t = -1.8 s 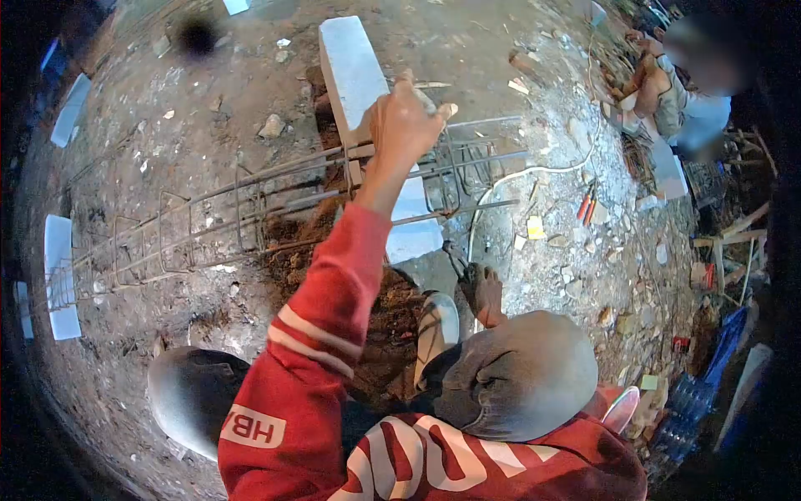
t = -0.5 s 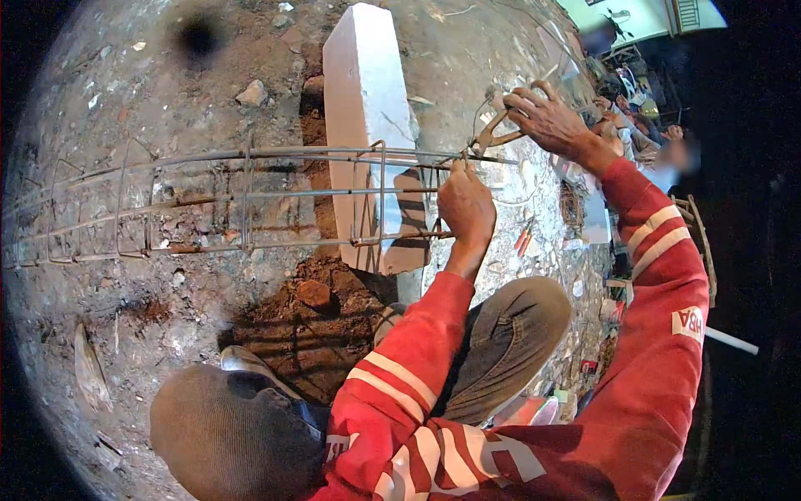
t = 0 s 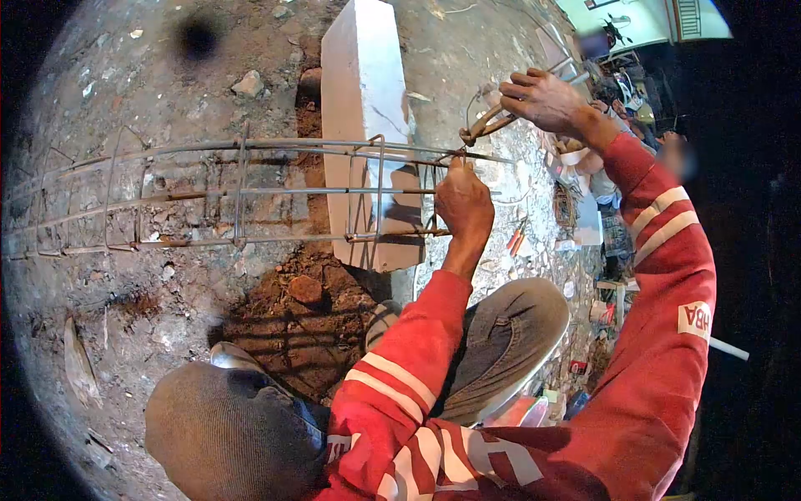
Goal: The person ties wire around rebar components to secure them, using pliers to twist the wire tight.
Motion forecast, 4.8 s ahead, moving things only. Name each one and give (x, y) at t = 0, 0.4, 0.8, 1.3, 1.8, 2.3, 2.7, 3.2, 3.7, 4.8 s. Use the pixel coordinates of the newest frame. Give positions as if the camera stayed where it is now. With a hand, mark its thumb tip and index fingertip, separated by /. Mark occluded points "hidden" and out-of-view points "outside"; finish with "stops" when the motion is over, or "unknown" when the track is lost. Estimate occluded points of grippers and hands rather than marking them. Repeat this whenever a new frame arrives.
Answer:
long steel pliers: (492, 121) (493, 127) (493, 128) (500, 132) (495, 129) (502, 147) (501, 135) (501, 124) (506, 131) (507, 133)
right hand: (518, 112)/(510, 102) (516, 113)/(506, 103) (527, 115)/(512, 103) (544, 126)/(512, 110) (532, 105)/(505, 99) (550, 182)/(555, 162) (559, 139)/(533, 105) (547, 109)/(524, 88) (560, 144)/(548, 117) (563, 143)/(570, 134)

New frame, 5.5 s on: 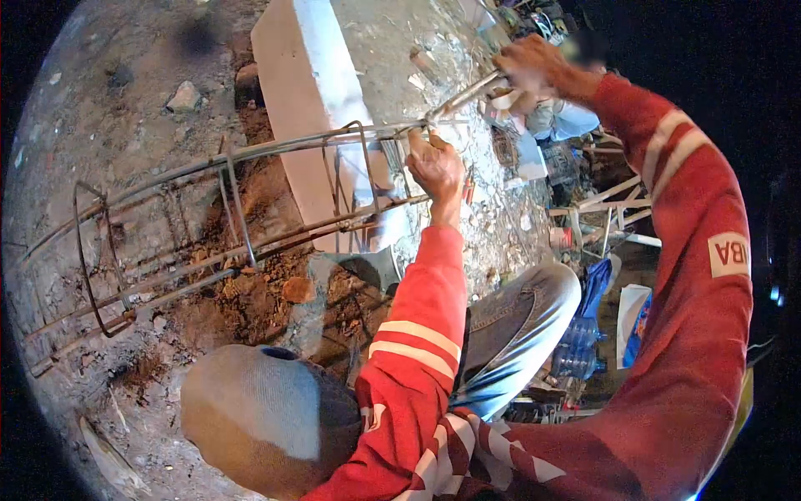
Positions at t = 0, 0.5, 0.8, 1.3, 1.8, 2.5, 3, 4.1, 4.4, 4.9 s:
long steel pliers: (469, 95) (474, 97) (488, 104) (537, 158) (538, 236) (471, 263) stops
long rebar cage: (235, 207) (233, 205) (229, 210) (235, 212) (235, 212) (191, 227) (132, 243) (98, 256) (138, 237) (158, 229)
left hand: (434, 135)/(428, 134) (436, 134)/(421, 133) (436, 138)/(414, 135) (483, 121)/(483, 100) (496, 183)/(490, 180) (506, 183)/(496, 176) (458, 157)/(448, 153) (321, 257)/(303, 245) (364, 235)/(342, 207) (446, 197)/(418, 183)
right hand: (516, 88)/(501, 61) (510, 94)/(489, 58) (524, 118)/(528, 107) (558, 199)/(538, 191) (553, 258)/(510, 227) (489, 210)/(489, 196) (472, 184)/(455, 183) (461, 166)/(449, 153) (447, 187)/(442, 186) (461, 159)/(454, 168)

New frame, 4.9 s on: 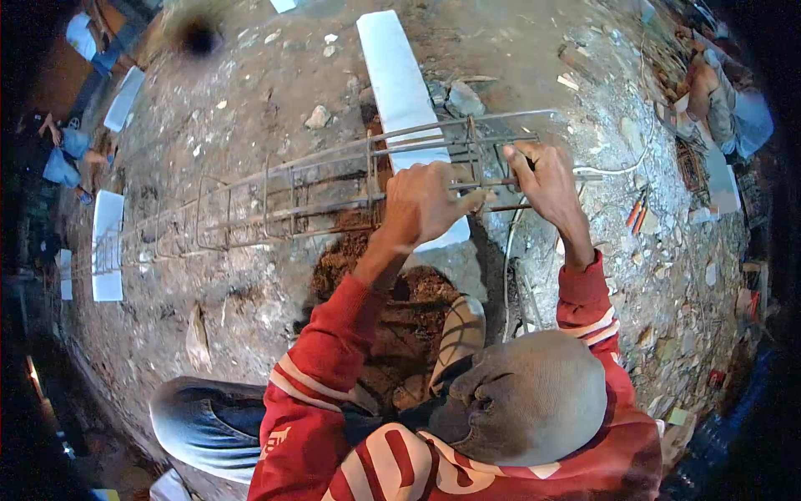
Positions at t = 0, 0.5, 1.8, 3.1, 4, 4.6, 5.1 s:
long rebar cage: (269, 204) (267, 178) (266, 186) (274, 182) (278, 179) (283, 179) (285, 178)
thin tie wire: hidden hidden (468, 161) (481, 170) (475, 176) (492, 172) (489, 173)
left hand: (487, 197)/(464, 181) (477, 157)/(463, 150) (468, 151)/(458, 150) (474, 166)/(469, 156) (473, 165)/(471, 160) (473, 166)/(465, 166) (477, 166)/(465, 163)
right hand: (508, 147)/(519, 162) (500, 123)/(512, 133) (478, 170)/(463, 188) (501, 181)/(503, 148) (474, 193)/(481, 189) (497, 173)/(494, 176) (499, 172)/(488, 183)

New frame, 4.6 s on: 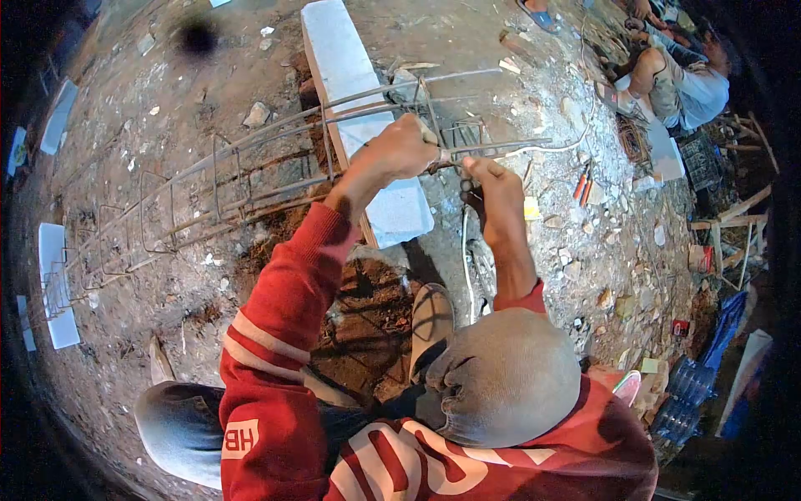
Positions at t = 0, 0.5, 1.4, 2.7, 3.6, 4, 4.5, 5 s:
long steel pliers: (478, 269) (478, 269) (484, 267) (505, 195) (494, 196) (460, 211) (478, 193) (473, 194)
thin tie wire: (453, 160) (449, 161) (447, 150) (458, 145) (455, 149) (447, 155) stops
left hand: (432, 155)/(422, 156) (436, 155)/(423, 153) (442, 145)/(420, 140) (444, 134)/(419, 121) (447, 132)/(421, 123) (447, 139)/(419, 131) stops
right hand: (462, 162)/(457, 165) (460, 160)/(450, 171) (482, 268)/(493, 259) (503, 190)/(505, 181) (493, 193)/(495, 185) (463, 221)/(468, 206) (486, 226)/(496, 218) (499, 232)/(497, 219)

